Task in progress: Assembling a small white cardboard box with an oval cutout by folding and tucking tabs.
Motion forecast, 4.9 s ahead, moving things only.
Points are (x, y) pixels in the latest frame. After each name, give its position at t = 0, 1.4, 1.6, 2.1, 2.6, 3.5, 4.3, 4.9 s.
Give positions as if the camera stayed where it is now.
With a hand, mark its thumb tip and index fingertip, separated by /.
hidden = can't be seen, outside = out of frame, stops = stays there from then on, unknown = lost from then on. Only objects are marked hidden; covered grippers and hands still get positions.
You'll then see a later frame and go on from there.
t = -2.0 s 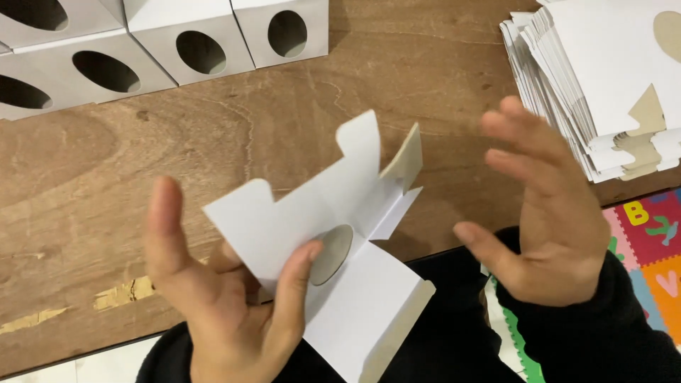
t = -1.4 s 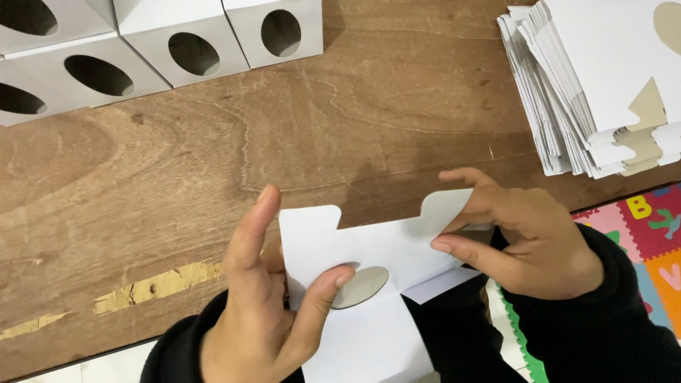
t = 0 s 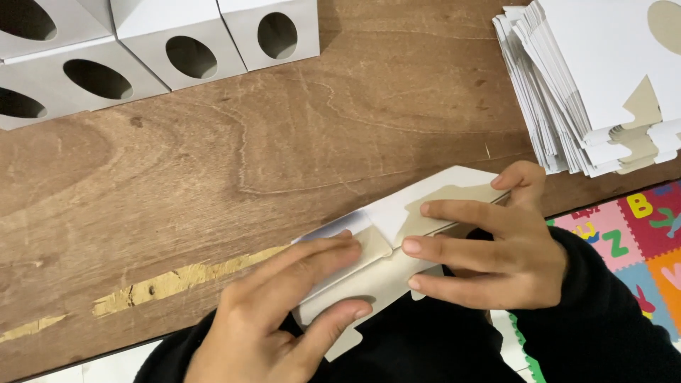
white cardboard box blank with oval cutout: (388, 250) (380, 239) (381, 236) (377, 243) (388, 243) (361, 235) (357, 238) (354, 236)
left hand: (367, 308)/(358, 252) (348, 292)/(381, 278) (377, 290)/(381, 276) (356, 265)/(360, 275) (361, 267)/(361, 274) (427, 356)/(347, 252) (418, 336)/(347, 248) (426, 332)/(338, 243)
right hand: (428, 254)/(415, 286) (397, 261)/(392, 263) (396, 260)/(395, 268) (398, 264)/(409, 251) (409, 250)/(407, 262) (408, 251)/(405, 247) (393, 274)/(397, 261) (408, 252)/(394, 261)

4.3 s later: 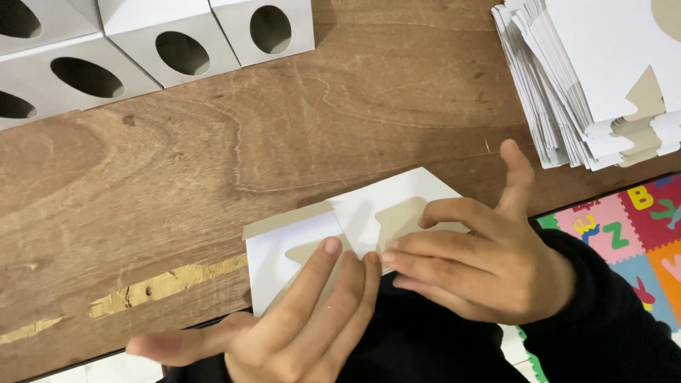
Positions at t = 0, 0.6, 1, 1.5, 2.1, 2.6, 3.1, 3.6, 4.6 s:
white cardboard box blank with oval cutout: (351, 236) (348, 234) (350, 229) (357, 233) (373, 247) (367, 254) (368, 258) (379, 261) (373, 261)
left hand: (415, 333)/(339, 247) (423, 329)/(330, 242) (415, 363)/(327, 242) (424, 353)/(317, 246) (405, 368)/(331, 242) (377, 283)/(355, 286) (381, 287)/(367, 292) (387, 310)/(374, 281) (382, 298)/(374, 291)
right hand: (388, 272)/(391, 259) (403, 250)/(389, 259) (390, 247)/(406, 268) (396, 264)/(403, 258) (390, 264)/(390, 271) (388, 293)/(389, 263) (388, 269)/(390, 273) (398, 268)/(394, 263) (384, 285)/(389, 280)

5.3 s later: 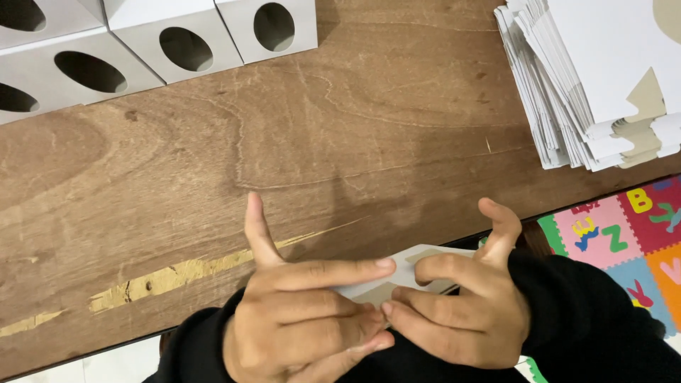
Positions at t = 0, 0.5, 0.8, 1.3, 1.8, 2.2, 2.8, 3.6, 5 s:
white cardboard box blank with oval cutout: (388, 285) (389, 261) (400, 263) (397, 263) (392, 274) (397, 275) (399, 286) (402, 306) (369, 267)
left hand: (384, 329)/(371, 342) (360, 283)/(382, 284) (405, 317)/(394, 297) (409, 326)/(399, 326) (403, 324)/(392, 339) (393, 315)/(395, 309) (413, 338)/(396, 335) (385, 376)/(389, 336) (435, 288)/(352, 282)
right hand: (406, 305)/(393, 316) (418, 278)/(401, 281) (415, 288)/(402, 298) (410, 294)/(403, 306) (414, 319)/(398, 319) (410, 310)/(407, 298) (416, 327)/(423, 319) (424, 346)/(431, 321) (411, 269)/(400, 244)

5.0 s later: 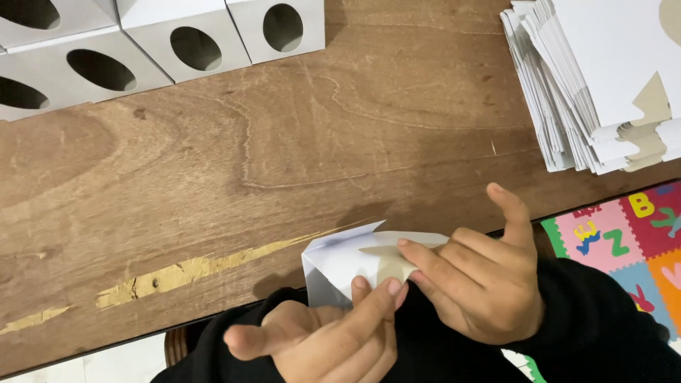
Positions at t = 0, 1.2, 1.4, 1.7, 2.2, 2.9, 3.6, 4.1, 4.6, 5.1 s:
white cardboard box blank with oval cutout: (372, 266) (392, 279) (390, 265) (381, 275) (389, 243) (363, 229) (373, 236) (395, 219) (403, 250) (391, 231)
left hand: (437, 288)/(355, 280) (391, 311)/(362, 313) (381, 299)/(362, 298) (375, 262)/(379, 273) (359, 258)/(357, 258) (357, 240)/(353, 236) (356, 248)/(365, 240) (318, 235)/(320, 223) (352, 271)/(355, 256) (351, 256)/(352, 237)
right hand: (414, 268)/(404, 243) (431, 282)/(421, 237) (414, 275)/(418, 252) (411, 276)/(409, 244) (432, 233)/(425, 215) (398, 239)/(396, 228) (424, 255)/(426, 223) (598, 193)/(565, 98) (451, 215)/(487, 240) (447, 199)/(447, 218)

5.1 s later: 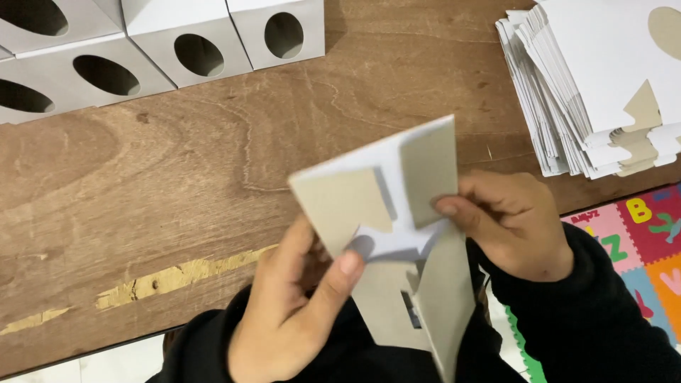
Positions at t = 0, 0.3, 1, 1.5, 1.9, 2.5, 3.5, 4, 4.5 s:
white cardboard box blank with oval cutout: (388, 234) (377, 212) (317, 189) (383, 215) (369, 203) (359, 190) (398, 118) (371, 222) (359, 239)
left hand: (349, 257)/(350, 240) (350, 248)/(334, 192) (341, 251)/(305, 228) (362, 258)/(346, 223) (353, 248)/(330, 215) (360, 255)/(347, 260) (379, 261)/(363, 251) (405, 324)/(305, 173) (403, 331)/(319, 170)
right hand: (443, 203)/(443, 221) (460, 190)/(422, 161) (373, 269)/(356, 227) (440, 219)/(462, 257) (427, 217)/(442, 235) (428, 223)/(441, 246) (405, 263)/(432, 169) (405, 320)/(379, 190) (425, 319)/(394, 183)

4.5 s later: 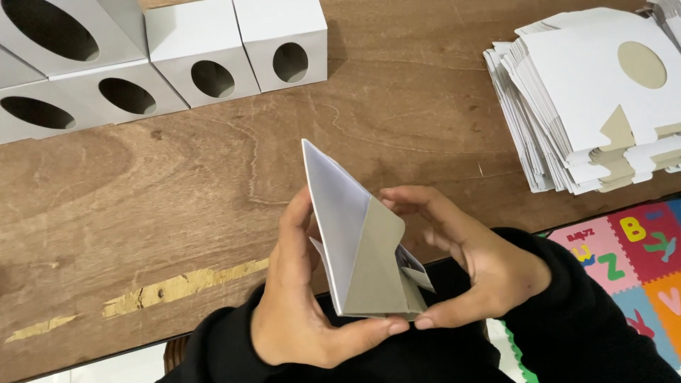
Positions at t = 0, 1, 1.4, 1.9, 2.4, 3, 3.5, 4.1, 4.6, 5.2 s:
white cardboard box blank with oval cutout: (360, 245) (366, 271) (387, 281) (412, 285) (420, 294) (399, 283) (391, 309) (397, 306) (395, 317) (387, 307)
left hand: (400, 325)/(325, 181) (283, 300)/(328, 206) (305, 317)/(343, 233) (364, 349)/(352, 235) (388, 336)/(377, 248) (381, 289)/(371, 284) (388, 311)/(386, 299) (388, 304)/(396, 301) (393, 315)/(386, 309) (387, 309)/(384, 312)
right hand: (421, 322)/(391, 195) (443, 231)/(412, 221) (445, 242)/(425, 216) (451, 271)/(438, 228) (465, 291)/(433, 246) (430, 276)/(408, 256) (447, 281)/(421, 272) (417, 297)/(404, 292) (424, 316)/(398, 297) (398, 302)/(395, 293)

